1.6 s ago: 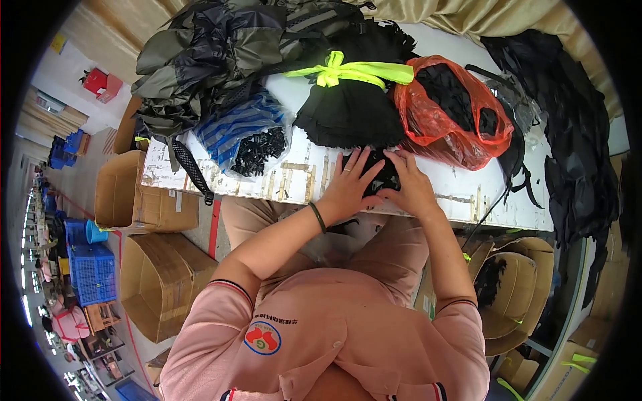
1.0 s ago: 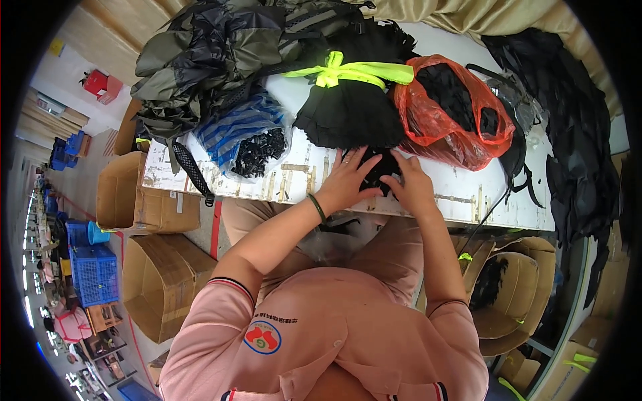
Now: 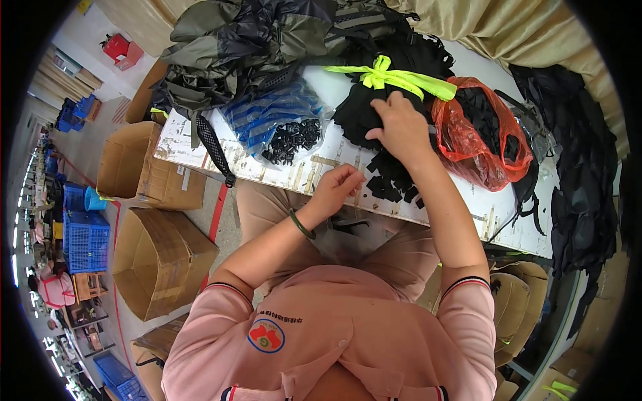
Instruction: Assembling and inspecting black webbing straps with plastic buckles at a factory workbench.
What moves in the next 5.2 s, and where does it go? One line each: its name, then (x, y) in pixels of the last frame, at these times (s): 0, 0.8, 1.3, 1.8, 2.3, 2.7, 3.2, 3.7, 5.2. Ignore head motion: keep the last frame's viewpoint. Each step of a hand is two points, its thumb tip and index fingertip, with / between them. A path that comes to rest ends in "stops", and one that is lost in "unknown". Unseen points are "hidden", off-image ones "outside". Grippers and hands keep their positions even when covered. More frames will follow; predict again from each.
black webbing strap: hidden hidden (362, 201) (352, 220) (357, 218) (363, 230) (362, 240) (356, 224) (351, 242)
black plastic buckle: hidden hidden hidden (293, 139) (336, 170) (356, 202) (357, 206) (355, 210) hidden
left hand: (360, 176)/(363, 184) (357, 181)/(367, 192) (353, 228)/(349, 228) (295, 146)/(293, 134) (334, 174)/(342, 167) (352, 210)/(358, 204) (348, 210)/(352, 203) (348, 214)/(351, 217) (353, 251)/(352, 243)
right hand: (376, 129)/(381, 110) (384, 122)/(389, 120) (363, 184)/(364, 193) (351, 220)/(356, 217) (359, 209)/(361, 213) (364, 210)/(366, 213) (366, 213)/(365, 212) (360, 224)/(359, 217) (372, 211)/(374, 213)

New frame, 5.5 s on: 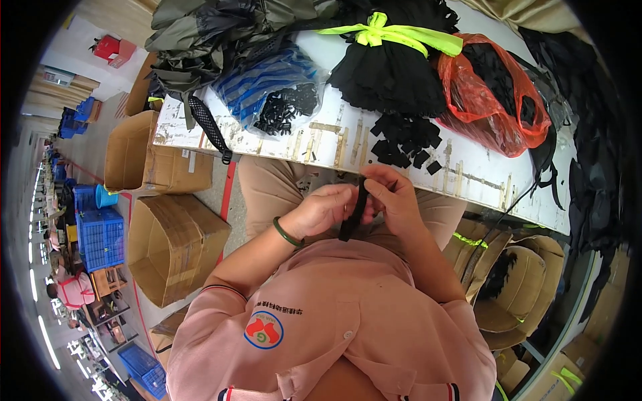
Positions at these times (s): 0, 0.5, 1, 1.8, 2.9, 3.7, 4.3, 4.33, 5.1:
black webbing strap: (355, 213) (346, 220) (334, 229) (342, 227) (359, 180) (363, 205) (339, 232) (341, 238) (372, 195)
small black fabric loop: (433, 167) (433, 167) (390, 192) (380, 189) (370, 174) (371, 187) (371, 196) (371, 197) hidden
left hand: (352, 191)/(368, 199) (367, 201)/(371, 201) (366, 200)/(368, 199) (363, 193)/(366, 187) (359, 181)/(359, 171) (361, 218)/(361, 211) (365, 194)/(373, 189) (364, 195)/(373, 190) (369, 198)/(368, 191)
right hand: (371, 182)/(370, 178) (438, 167)/(448, 166) (397, 195)/(399, 189) (388, 192)/(390, 186) (373, 188)/(376, 181) (375, 209)/(382, 202) (377, 199)/(379, 196) (379, 198)/(381, 195) (387, 194)/(391, 188)

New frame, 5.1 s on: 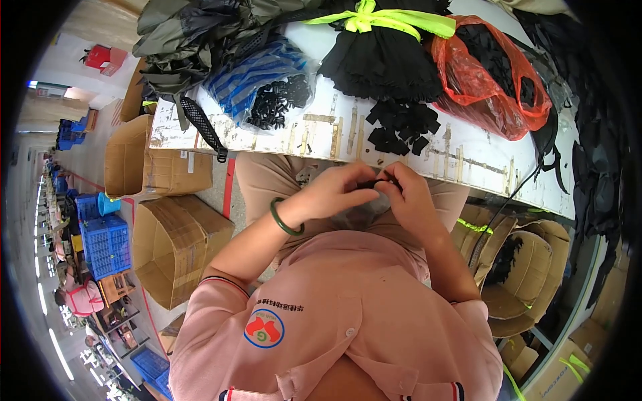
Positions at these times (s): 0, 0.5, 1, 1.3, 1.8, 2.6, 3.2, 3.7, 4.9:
black webbing strap: (369, 184) (391, 186) (359, 191) (362, 183) (349, 186) stops
left hand: (367, 188)/(366, 181) (356, 201)/(363, 195) (337, 74)/(329, 66) (344, 76)/(331, 69) (341, 85)/(329, 79) (341, 92)/(327, 82) (344, 80)/(342, 81) (342, 62)/(334, 66) (299, 124)/(305, 130)
right hand: (386, 183)/(390, 177) (423, 185)/(428, 184) (359, 198)/(365, 185) (379, 177)/(382, 174) (375, 182)/(378, 180) (364, 180)/(366, 179) (363, 185)/(364, 185) (362, 193)/(363, 192) (345, 122)/(339, 115)

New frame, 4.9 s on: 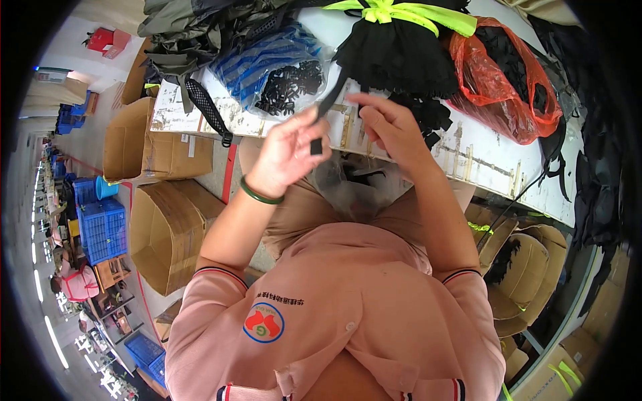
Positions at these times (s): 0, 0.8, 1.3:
black webbing strap: (326, 105) (369, 145) (365, 154)
left hand: (314, 111)/(320, 118) (314, 92)/(310, 83) (313, 92)/(307, 81)
right hand: (361, 113)/(355, 104) (366, 155)/(368, 151) (367, 157)/(370, 157)

